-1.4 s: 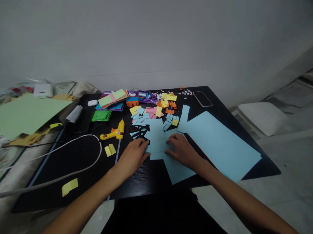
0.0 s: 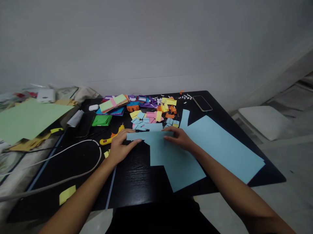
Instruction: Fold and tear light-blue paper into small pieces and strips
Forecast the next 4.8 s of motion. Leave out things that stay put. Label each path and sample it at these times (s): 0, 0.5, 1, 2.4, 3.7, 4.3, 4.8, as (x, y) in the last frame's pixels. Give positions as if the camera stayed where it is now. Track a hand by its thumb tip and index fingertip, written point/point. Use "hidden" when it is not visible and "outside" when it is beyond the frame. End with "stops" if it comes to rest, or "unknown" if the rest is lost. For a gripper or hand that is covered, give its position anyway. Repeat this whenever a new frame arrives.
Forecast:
long light-blue paper strip: (150, 136) (151, 136) (157, 155) (144, 141) (142, 144) (152, 171) (143, 163)
left hand: (140, 139)/(137, 137) (139, 136)/(138, 134) (146, 147)/(148, 149) (127, 126)/(128, 132) (129, 125)/(129, 128) (157, 159)/(154, 162) (145, 140)/(150, 147)
right hand: (163, 138)/(163, 134) (164, 137)/(167, 133) (155, 150)/(151, 153) (156, 144)/(158, 150) (153, 149)/(155, 152) (152, 147)/(153, 148) (149, 140)/(151, 143)

